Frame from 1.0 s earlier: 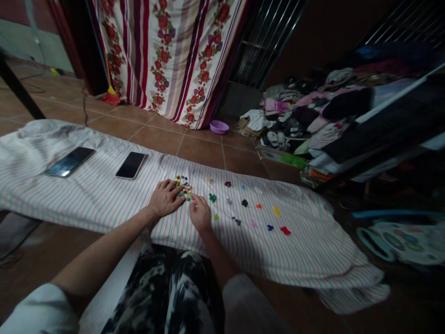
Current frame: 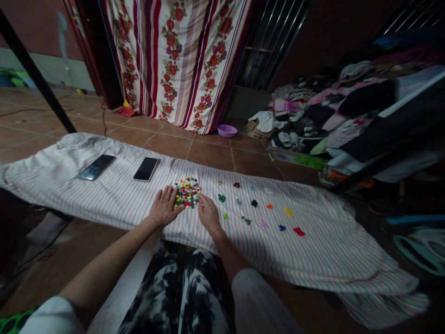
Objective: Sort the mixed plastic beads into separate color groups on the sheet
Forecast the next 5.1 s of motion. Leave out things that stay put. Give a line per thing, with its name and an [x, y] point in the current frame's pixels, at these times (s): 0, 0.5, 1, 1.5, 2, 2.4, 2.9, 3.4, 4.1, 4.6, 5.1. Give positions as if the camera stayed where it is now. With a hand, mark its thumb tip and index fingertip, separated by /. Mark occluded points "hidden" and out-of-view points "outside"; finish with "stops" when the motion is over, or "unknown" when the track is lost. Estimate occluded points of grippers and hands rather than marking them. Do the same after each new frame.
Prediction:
small dark bead: hidden hidden hidden hidden hidden hidden hidden [195, 186] [201, 183] [231, 188] [258, 197]
left hand: [183, 206]/[176, 189] [192, 196]/[194, 183] [200, 190]/[201, 185] [191, 207]/[194, 194] [186, 209]/[187, 194] [184, 206]/[186, 193] [184, 205]/[186, 194] [185, 205]/[187, 194] [185, 206]/[186, 195] [184, 206]/[186, 198] [185, 207]/[186, 201]
right hand: [202, 204]/[196, 194] [205, 202]/[199, 193] [206, 202]/[200, 195] [205, 202]/[199, 196] [202, 204]/[195, 194] [205, 202]/[198, 194] [204, 187]/[200, 185] [198, 186]/[194, 187] [203, 185]/[200, 184] [234, 191]/[228, 188] [261, 200]/[256, 196]

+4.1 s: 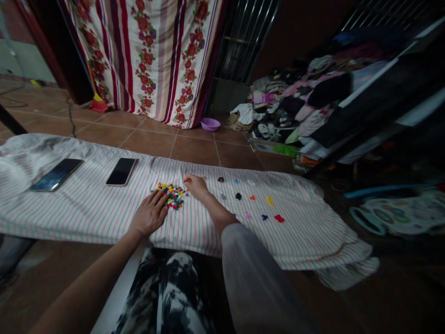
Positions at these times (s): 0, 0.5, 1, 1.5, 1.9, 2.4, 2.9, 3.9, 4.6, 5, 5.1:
small dark bead: [185, 181] [215, 183] [242, 190] [243, 190] [241, 193] [240, 193] hidden hidden hidden hidden hidden
right hand: [187, 183]/[184, 182] [218, 186]/[212, 184] [245, 193]/[240, 189] [244, 191]/[240, 189] [244, 195]/[239, 192] [244, 196]/[238, 191] [246, 200]/[240, 191] [259, 200]/[256, 195] [254, 200]/[250, 198] stops

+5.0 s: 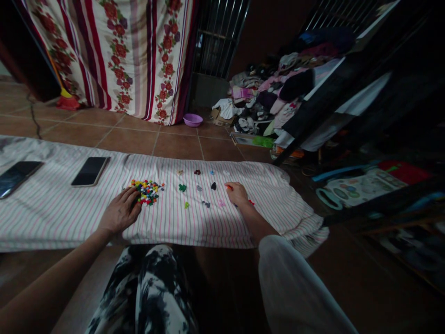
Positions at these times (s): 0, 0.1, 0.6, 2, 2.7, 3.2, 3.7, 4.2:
gray bead: hidden hidden hidden [152, 190] [166, 185] [197, 182] [199, 184] hidden
right hand: [229, 189]/[224, 186] [229, 189]/[225, 185] [235, 187]/[229, 182] [155, 196]/[149, 193] [169, 189]/[165, 187] [201, 185]/[196, 183] [203, 187]/[198, 185] [204, 187]/[198, 181]

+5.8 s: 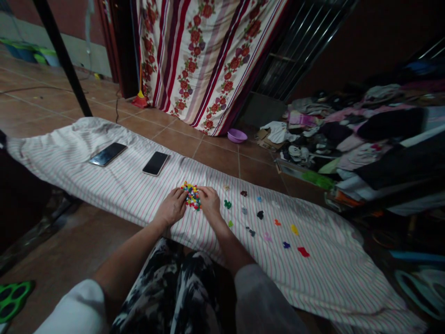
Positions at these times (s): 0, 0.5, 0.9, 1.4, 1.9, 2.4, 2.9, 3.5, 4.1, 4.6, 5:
orange bead: hidden hidden [184, 183] [194, 182] [260, 201] [285, 224] [281, 225] hidden hidden hidden hidden
right hand: [201, 192]/[196, 190] [188, 184]/[185, 186] [187, 183]/[185, 186] [195, 183]/[193, 183] [262, 204]/[256, 201] [290, 226]/[283, 222] [282, 227]/[276, 223] [276, 205]/[270, 199] [201, 181]/[195, 180] [188, 181]/[184, 180] [189, 180]/[185, 180]

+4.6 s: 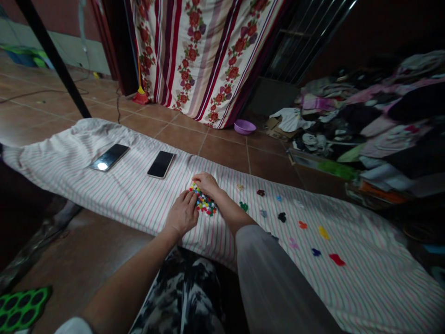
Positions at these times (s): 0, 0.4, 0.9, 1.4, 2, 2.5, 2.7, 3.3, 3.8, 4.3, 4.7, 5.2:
orange bead: [194, 180] [195, 177] [201, 181] [222, 191] [304, 215] [301, 222] [300, 222] hidden hidden hidden hidden hidden
orange bead: hidden hidden hidden hidden hidden hidden hidden hidden hidden hidden [212, 192] [224, 196]
right hand: [197, 181]/[191, 180] [197, 180]/[192, 180] [203, 185]/[199, 183] [226, 194]/[220, 192] [303, 219]/[299, 215] [306, 225]/[301, 222] [306, 226]/[299, 222] [310, 227]/[301, 219] [274, 209]/[264, 202] [224, 199]/[218, 195] [214, 195]/[209, 192] [228, 200]/[220, 196]

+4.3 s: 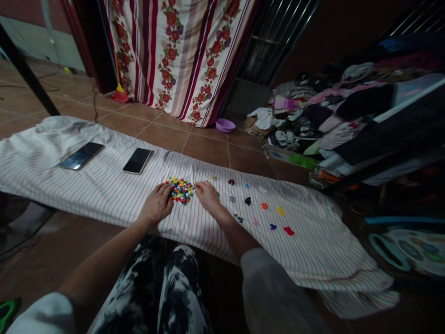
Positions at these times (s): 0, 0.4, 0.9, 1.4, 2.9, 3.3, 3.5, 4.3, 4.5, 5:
orange bead: hidden [188, 184] [197, 186] [259, 195] [267, 206] hidden hidden hidden hidden hidden
right hand: [198, 189]/[193, 186] [189, 186]/[185, 184] [201, 189]/[194, 187] [261, 198]/[255, 194] [272, 206]/[267, 202] [224, 194]/[219, 192] [205, 194]/[199, 192] [184, 186]/[182, 187] stops

